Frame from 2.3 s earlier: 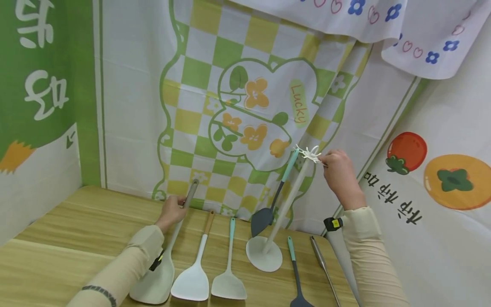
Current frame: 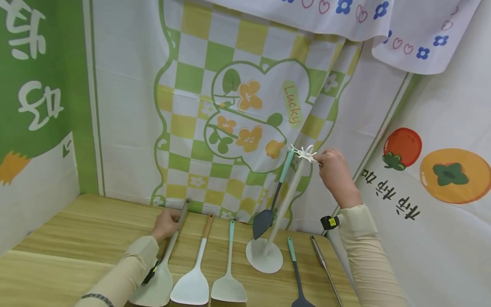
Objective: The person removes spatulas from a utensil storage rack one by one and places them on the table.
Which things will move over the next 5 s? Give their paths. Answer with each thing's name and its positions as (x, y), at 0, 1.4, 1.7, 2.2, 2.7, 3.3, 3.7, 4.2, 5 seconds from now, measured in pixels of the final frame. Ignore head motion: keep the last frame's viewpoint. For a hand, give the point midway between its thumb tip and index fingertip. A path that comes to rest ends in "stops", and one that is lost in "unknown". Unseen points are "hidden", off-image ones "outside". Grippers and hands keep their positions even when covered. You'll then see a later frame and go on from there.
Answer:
pale green spatula with gray-brown handle: (167, 254) (166, 259) (166, 259) (166, 260) (166, 264) (168, 283) stops
left hand: (175, 221) (172, 222) (171, 222) (171, 223) (177, 212) (220, 193) (246, 189) (268, 186) (277, 174)

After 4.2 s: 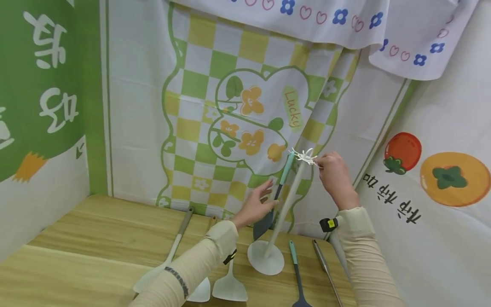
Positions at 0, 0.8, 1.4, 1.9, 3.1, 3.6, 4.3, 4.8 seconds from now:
dark gray spatula with mint handle: (276, 197) (274, 201) (272, 197) (262, 197) (237, 200) (227, 202) (219, 203) (213, 203)
left hand: (269, 188) (278, 177) (274, 172) (265, 169) (240, 173) (230, 174) (220, 176) (214, 176)

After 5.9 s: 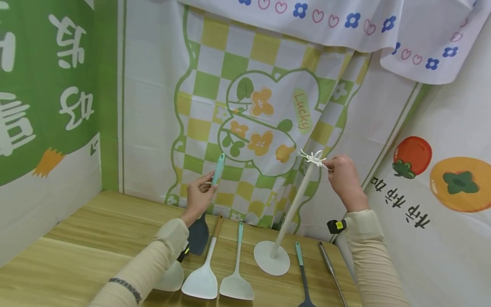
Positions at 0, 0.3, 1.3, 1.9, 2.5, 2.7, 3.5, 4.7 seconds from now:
dark gray spatula with mint handle: (209, 204) (202, 204) (184, 207) (171, 208) (160, 215) (158, 215) (153, 221) hidden
left hand: (211, 177) (205, 177) (188, 178) (176, 179) (167, 184) (166, 185) (162, 190) unknown

